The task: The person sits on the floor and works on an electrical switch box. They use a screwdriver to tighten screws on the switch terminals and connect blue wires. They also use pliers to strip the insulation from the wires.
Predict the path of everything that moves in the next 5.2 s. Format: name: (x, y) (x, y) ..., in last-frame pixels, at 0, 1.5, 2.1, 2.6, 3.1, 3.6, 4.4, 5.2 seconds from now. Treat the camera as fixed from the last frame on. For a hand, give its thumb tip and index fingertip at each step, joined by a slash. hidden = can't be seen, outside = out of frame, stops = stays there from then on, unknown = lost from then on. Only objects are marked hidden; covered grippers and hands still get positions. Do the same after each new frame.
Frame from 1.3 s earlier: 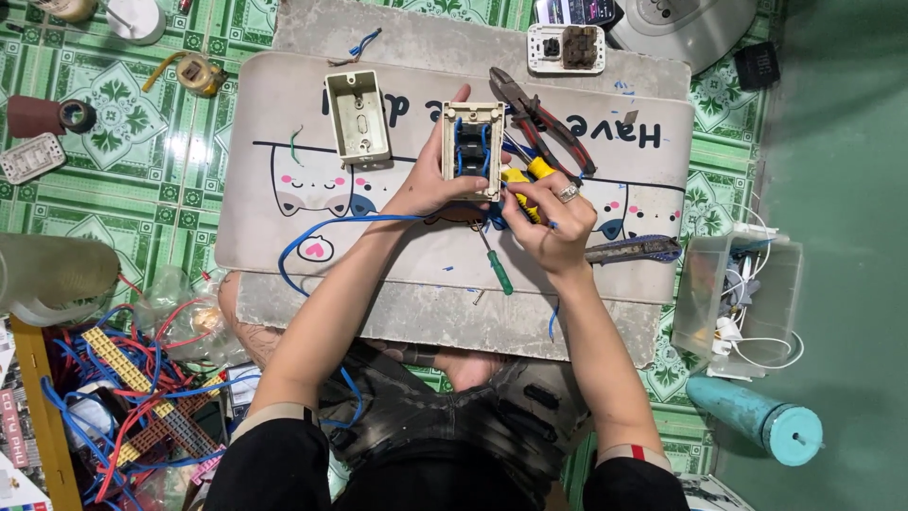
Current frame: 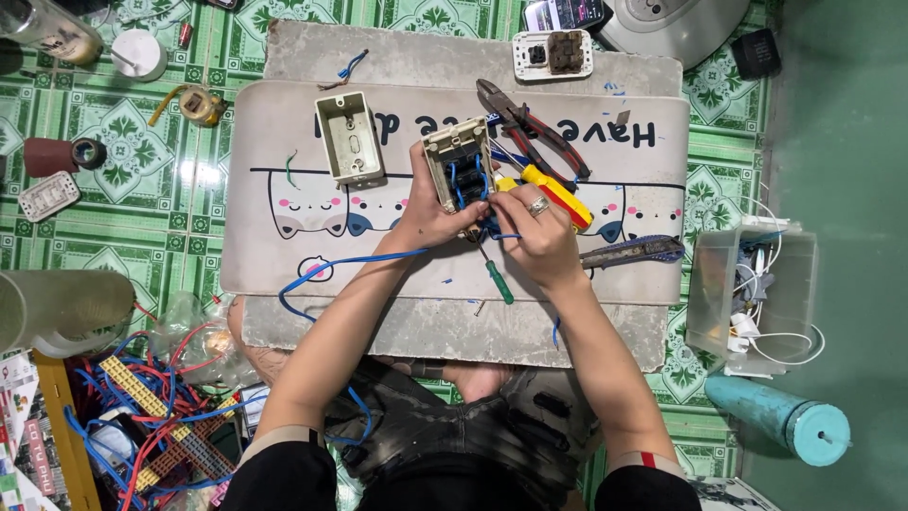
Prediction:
cream switch plate with black terminals: (463, 165) (468, 166) (468, 163) (450, 143) (428, 135) (428, 130) (473, 159) (475, 163)
long blue wire: (340, 261) (338, 261) (339, 258) (344, 228) (335, 214) (335, 214) (345, 225) (343, 227)
left hand: (493, 203)/(452, 138) (490, 208)/(466, 150) (476, 196)/(459, 140) (484, 193)/(443, 119) (420, 166)/(417, 105) (420, 161)/(419, 107) (472, 212)/(463, 123) (471, 219)/(452, 128)
right hand: (493, 203)/(491, 202) (501, 194)/(497, 191) (501, 191)/(494, 192) (519, 191)/(525, 173) (526, 209)/(512, 216) (520, 242)/(518, 241) (497, 193)/(497, 195) (493, 193)/(496, 198)

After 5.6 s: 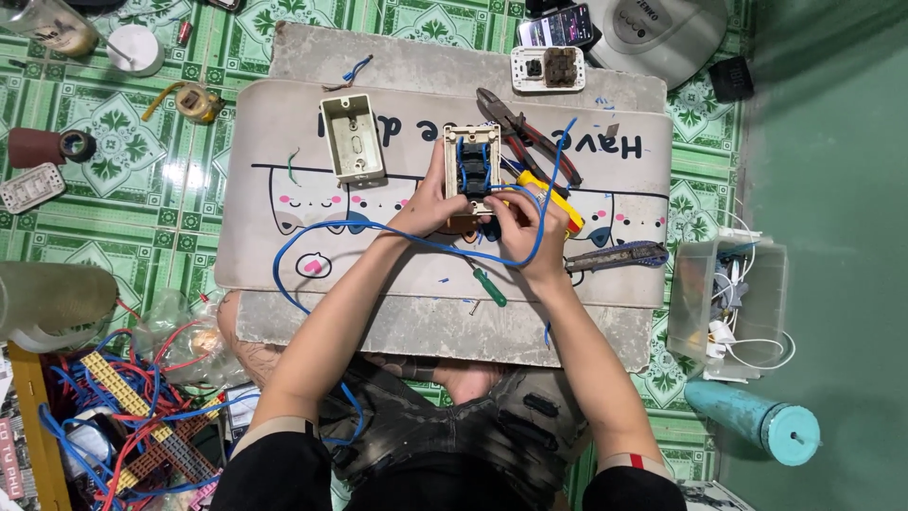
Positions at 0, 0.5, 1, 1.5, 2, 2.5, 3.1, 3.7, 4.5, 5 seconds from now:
cream switch plate with black terminals: (472, 168) (475, 164) (468, 156) (448, 141) (457, 151) (461, 154) (461, 154) (464, 154) (455, 149) (455, 148)
small green-handled screwdriver: (485, 282) (485, 282) (485, 282) (537, 229) (533, 215) (532, 205) (527, 207) stops
left hand: (470, 213)/(448, 137) (475, 199)/(445, 113) (479, 202)/(463, 130) (470, 176)/(444, 128) (481, 189)/(452, 130) (484, 196)/(458, 133) (485, 196)/(457, 131) (485, 195)/(459, 131) (470, 184)/(434, 122) (473, 185)/(436, 125)
right hand: (486, 194)/(490, 198) (492, 191)/(495, 192) (514, 217)/(513, 221) (517, 242)/(512, 226) (515, 205)/(523, 199) (520, 198)/(525, 192) (508, 199)/(514, 195) (504, 201)/(510, 198) (505, 192)/(514, 194) (511, 191)/(515, 192)

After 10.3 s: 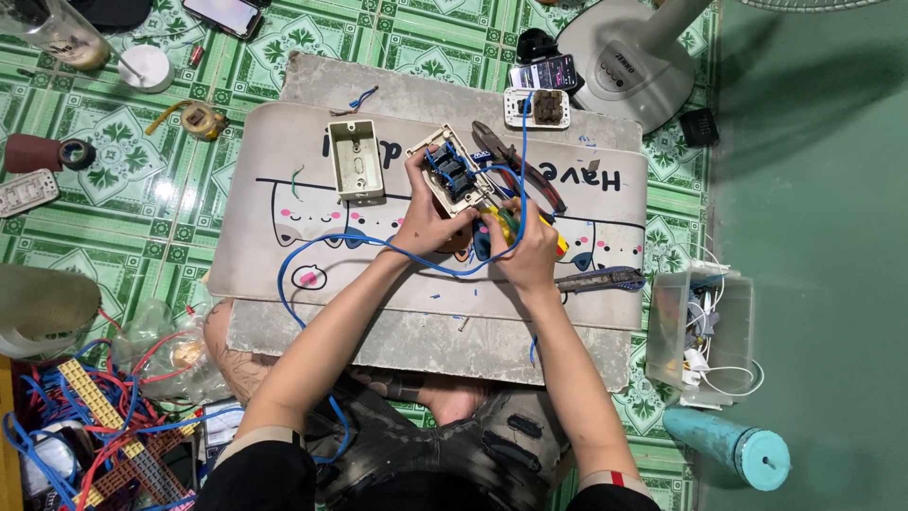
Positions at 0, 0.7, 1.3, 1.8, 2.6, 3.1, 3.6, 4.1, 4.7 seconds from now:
small green-handled screwdriver: (505, 221) (508, 220) (504, 219) (507, 216) (502, 217) (497, 212) (502, 217) (516, 218) (521, 208)
left hand: (471, 209)/(432, 149) (478, 209)/(437, 150) (477, 211)/(437, 151) (477, 207)/(437, 153) (479, 212)/(437, 157) (478, 205)/(436, 150) (479, 213)/(441, 156) (446, 191)/(412, 141) (447, 193)/(435, 142)
right hand: (486, 214)/(505, 209) (493, 214)/(501, 217) (485, 218)/(494, 212) (494, 209)/(491, 214) (495, 213)/(488, 222) (493, 209)/(495, 204) (495, 214)/(490, 216) (508, 213)/(501, 207) (527, 197)/(525, 188)

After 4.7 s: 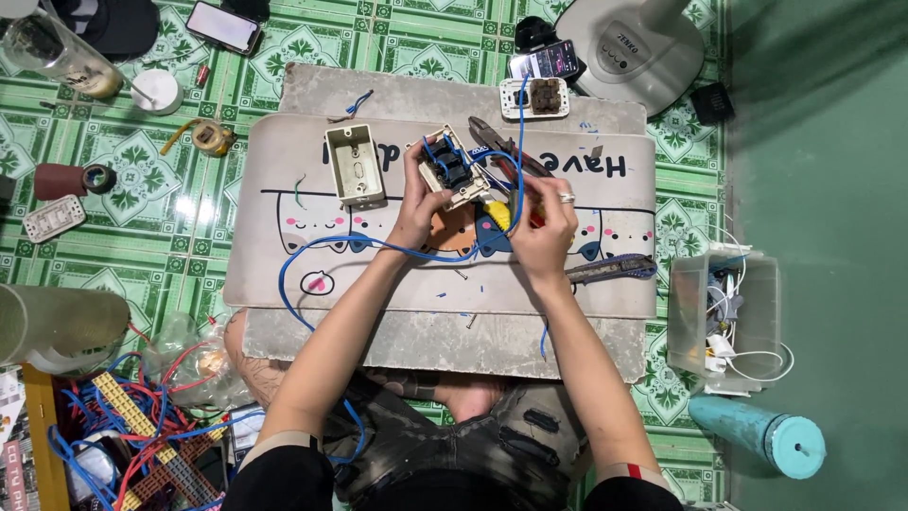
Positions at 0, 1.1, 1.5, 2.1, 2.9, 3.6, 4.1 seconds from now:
cream switch plate with black terminals: (451, 166) (426, 196) (417, 186) stops
long blue wire: (346, 238) (346, 238) (346, 238) (316, 255) (314, 236) (283, 245) (244, 267)
small green-handled screwdriver: (519, 199) (465, 207) (465, 207) (465, 207) hidden hidden hidden
yellow utility knife: (498, 214) (495, 214) (501, 215) (505, 213) (521, 219) (523, 206) (525, 196)
left hand: (446, 189)/(430, 139) (407, 217)/(377, 166) (325, 238)/(315, 228) (452, 286)/(449, 261) (486, 199)/(490, 178) (467, 187)/(473, 178) (474, 194)/(468, 176)
right hand: (525, 188)/(522, 179) (512, 222)/(510, 224) (504, 216)/(502, 218) (496, 225)/(505, 202) (527, 195)/(528, 182) (510, 218)/(527, 188) (511, 201)/(526, 174)

